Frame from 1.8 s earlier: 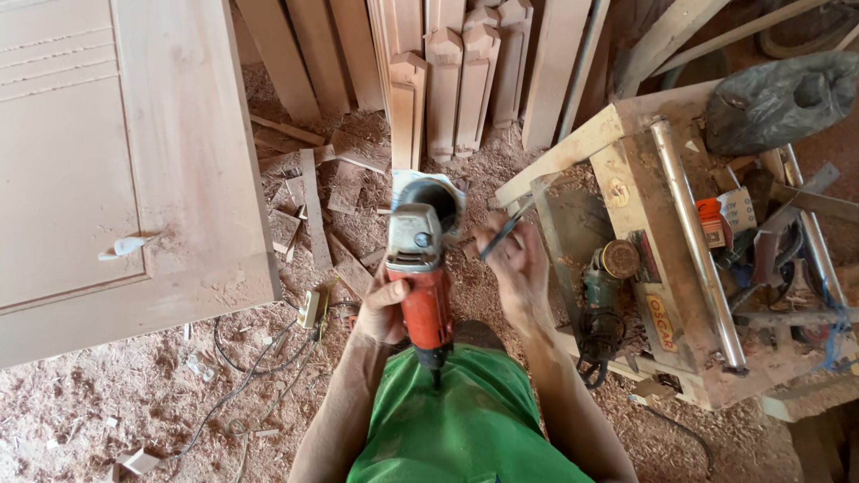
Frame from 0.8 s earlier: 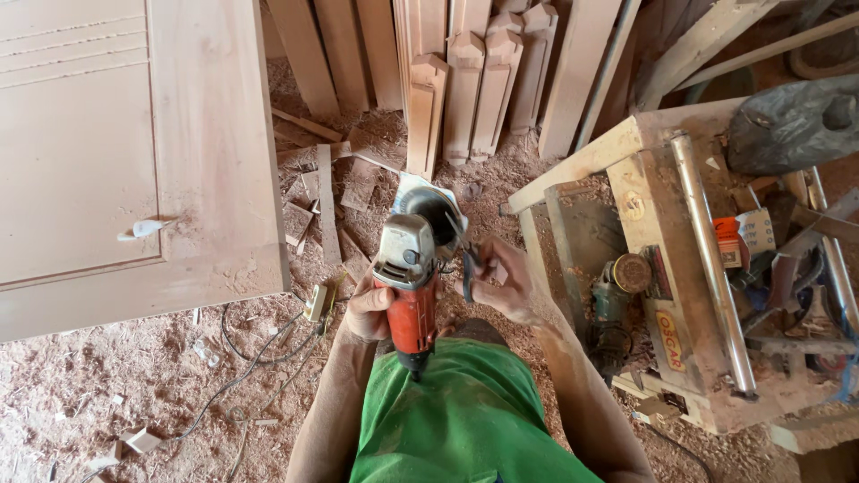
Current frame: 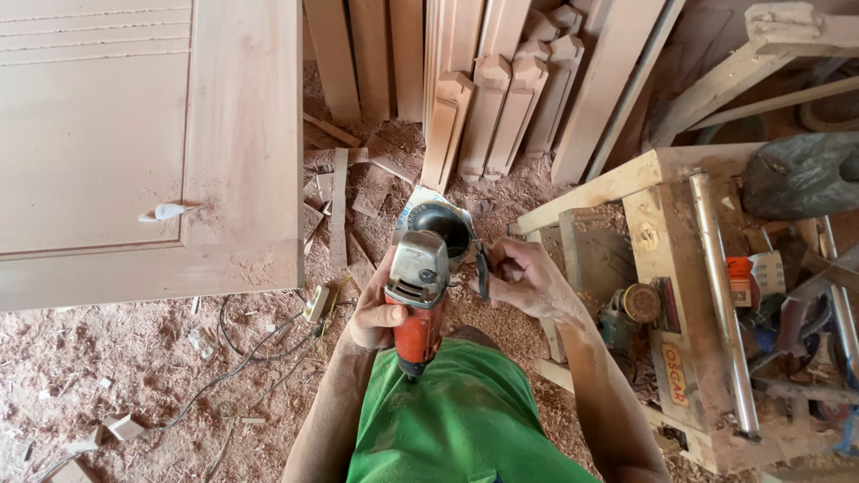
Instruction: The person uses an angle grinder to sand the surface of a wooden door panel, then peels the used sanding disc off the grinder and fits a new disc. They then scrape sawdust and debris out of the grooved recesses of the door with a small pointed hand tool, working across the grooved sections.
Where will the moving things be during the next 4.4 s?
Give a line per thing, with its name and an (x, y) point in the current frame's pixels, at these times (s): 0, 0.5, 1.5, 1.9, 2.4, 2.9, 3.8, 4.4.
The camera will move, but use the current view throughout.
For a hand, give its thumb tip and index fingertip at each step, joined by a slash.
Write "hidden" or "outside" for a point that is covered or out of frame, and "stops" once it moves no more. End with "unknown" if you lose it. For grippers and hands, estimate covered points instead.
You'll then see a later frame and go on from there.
orange angle grinder: (417, 293) (410, 302) (404, 304) (412, 303) (402, 303) (410, 308) (424, 307) (387, 283)
black-handled scissors: (481, 262) (485, 262) (481, 279) (473, 285) (466, 271) (471, 259) (482, 236) (458, 254)
sandpaper sheet with white printed back: (429, 199) (423, 212) (423, 218) (437, 220) (419, 220) (421, 224) (435, 226) (382, 200)
left hand: (401, 314)/(416, 240) (398, 332)/(413, 248) (389, 329)/(385, 236) (394, 327)/(410, 247) (387, 330)/(389, 250) (397, 342)/(399, 255) (413, 347)/(403, 237) (380, 307)/(386, 243)
right hand: (476, 289)/(489, 279) (488, 289)/(500, 276) (477, 302)/(498, 297) (465, 303)/(482, 291) (461, 297)/(479, 290) (480, 292)/(493, 277) (509, 261)/(532, 238) (468, 288)/(480, 278)

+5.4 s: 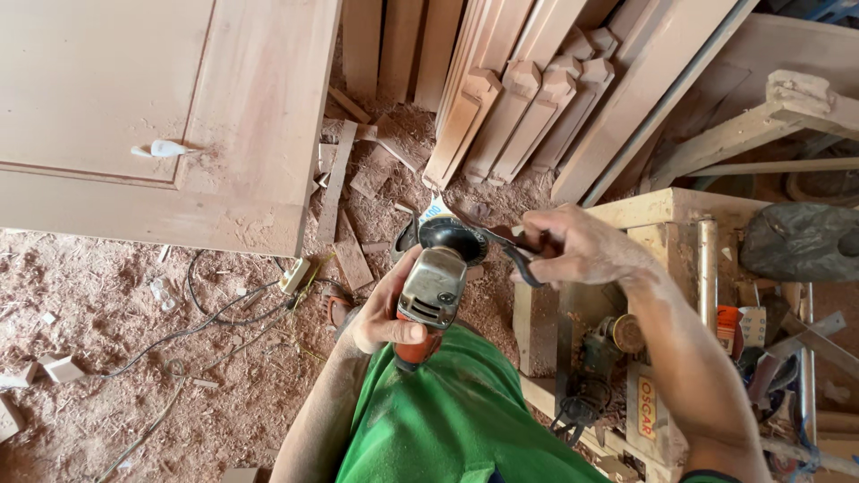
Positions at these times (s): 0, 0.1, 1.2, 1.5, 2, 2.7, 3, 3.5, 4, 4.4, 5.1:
orange angle grinder: (431, 298) (432, 299) (438, 299) (436, 299) (430, 304) (442, 303) (455, 304) (455, 302) (468, 319) (482, 340) (433, 318)
black-handled scissors: (507, 247) (507, 246) (497, 222) (497, 218) (490, 225) (498, 225) (505, 227) (499, 219) (527, 249) (577, 258) hidden
sandpaper sheet with white printed back: (438, 211) (434, 210) (417, 215) (416, 213) (414, 214) (438, 218) (459, 221) (447, 213) (504, 230) (391, 283) (391, 283)
left hand: (421, 337)/(441, 246) (427, 340)/(445, 251) (439, 346)/(438, 233) (437, 347)/(431, 231) (434, 354)/(428, 232) (452, 351)/(426, 227) (460, 356)/(435, 228) (462, 352)/(435, 226) (463, 363)/(452, 251) (475, 381)/(478, 265) (406, 280)/(484, 268)
right hand: (523, 270)/(539, 260) (524, 270)/(543, 259) (522, 253)/(517, 230) (522, 254)/(537, 220) (516, 260)/(523, 228) (521, 258)/(547, 222) (535, 258)/(551, 210) (535, 242)/(546, 206) (554, 273)/(576, 243) (564, 276)/(572, 250) (757, 368)/(790, 370)

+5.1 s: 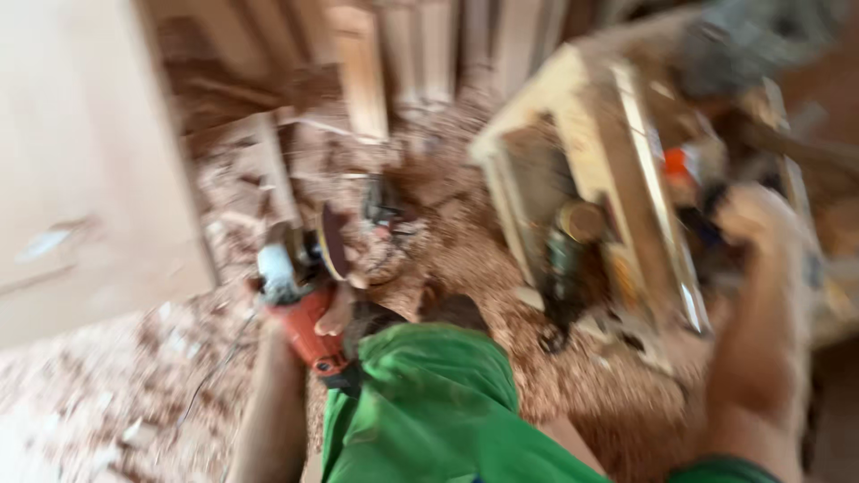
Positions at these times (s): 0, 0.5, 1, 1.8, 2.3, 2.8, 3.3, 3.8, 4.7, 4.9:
orange angle grinder: (303, 306) (363, 337) (332, 451) outside outside outside outside outside outside outside
left hand: (249, 284)/(348, 230) (302, 290)/(384, 261) (275, 434)/(343, 398) outside outside outside outside outside outside outside
right hand: (725, 194)/(761, 183) (382, 303)/(353, 240) (255, 366)/(214, 364) outside outside outside outside outside outside outside

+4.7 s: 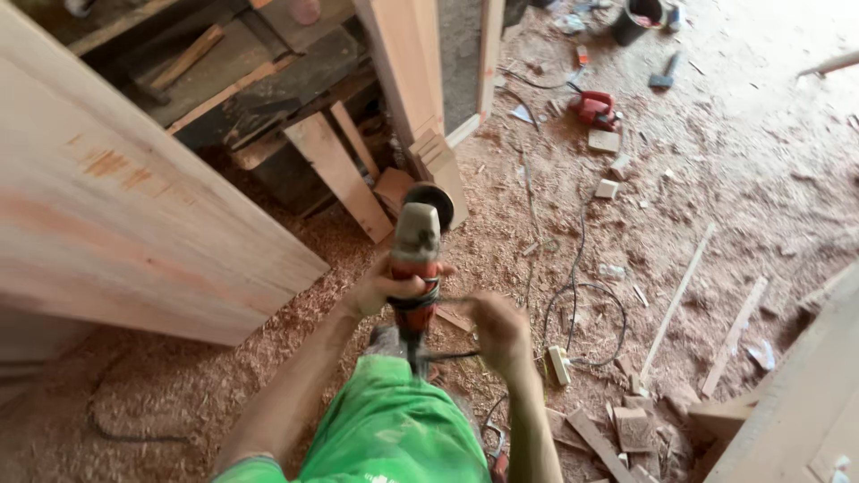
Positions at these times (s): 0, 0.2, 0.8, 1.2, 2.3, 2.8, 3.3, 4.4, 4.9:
orange angle grinder: (416, 266) (416, 273) (285, 124) (236, 63) hidden hidden hidden hidden hidden
small glue bottle cap: (838, 466) (838, 466) (838, 466) (838, 466) (838, 466) (838, 466) (838, 466) (850, 463) outside
left hand: (419, 284)/(441, 261) (379, 271)/(434, 250) (306, 152)/(276, 130) (251, 86)/(223, 63) (446, 281)/(463, 260) (499, 416)/(516, 404) (661, 435)/(665, 431) outside outside
right hand: (475, 303)/(462, 305) (413, 291)/(419, 263) (533, 262)/(533, 257) (412, 241)/(424, 239) (524, 362)/(533, 359) unknown

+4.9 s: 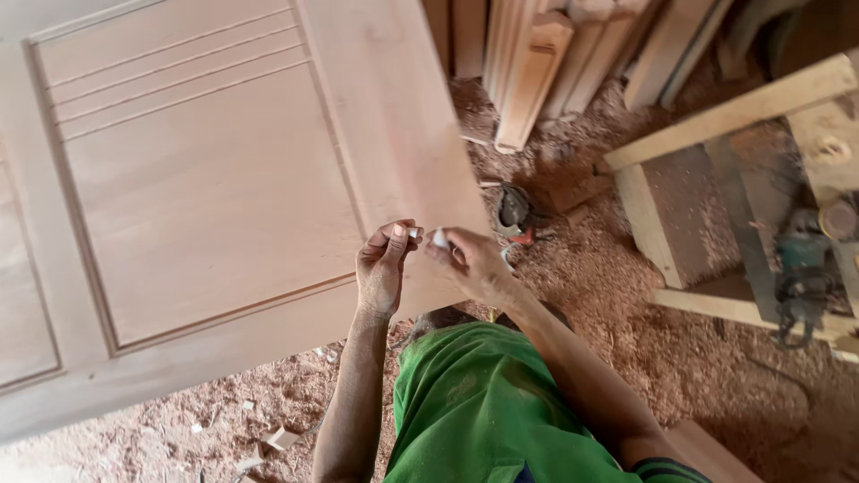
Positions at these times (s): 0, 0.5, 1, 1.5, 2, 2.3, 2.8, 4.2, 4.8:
small white glue bottle: (440, 240) hidden hidden hidden hidden hidden outside outside hidden
small dark red sandpaper piece: hidden hidden outside outside outside outside hidden outside (651, 235)
left hand: (400, 228)/(412, 223) (602, 230)/(608, 220) (721, 226)/(716, 232) (753, 217)/(741, 218) (765, 215)/(732, 178) (682, 268)/(646, 244) (630, 269)/(602, 247) (670, 283)/(644, 260) (611, 220)/(590, 208)
right hand: (431, 252)/(433, 243) (610, 252)/(606, 231) (715, 257)/(728, 233) (745, 239)/(761, 214) outside outside outside outside (677, 247)/(667, 219)

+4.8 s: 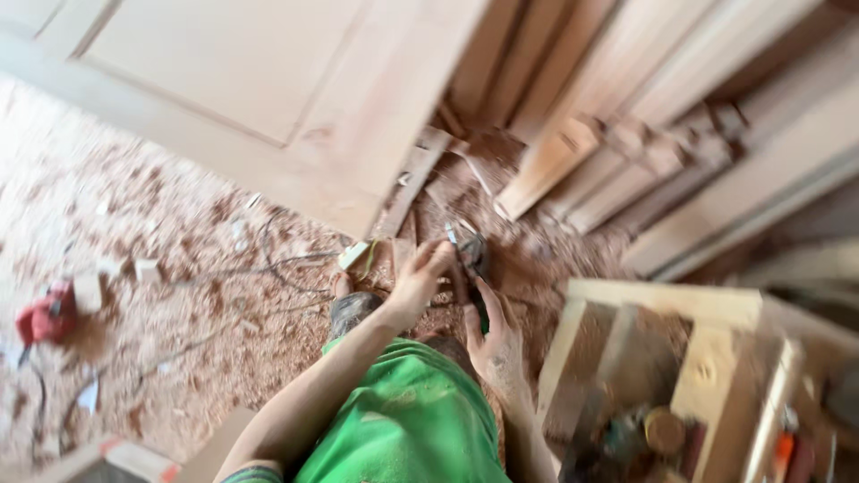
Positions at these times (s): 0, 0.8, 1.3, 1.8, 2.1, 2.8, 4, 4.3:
green-handled screwdriver: (478, 303) (323, 147) (379, 23) outside outside outside outside outside
small dark red sandpaper piece: (454, 275) (157, 226) (129, 113) outside stops
left hand: (447, 249)/(452, 240) (153, 201)/(165, 191) (139, 110)/(143, 104) outside outside outside stops
right hand: (473, 309)/(485, 283) (317, 161)/(331, 157) (373, 25)/(388, 26) (396, 4)/outside outside outside outside outside

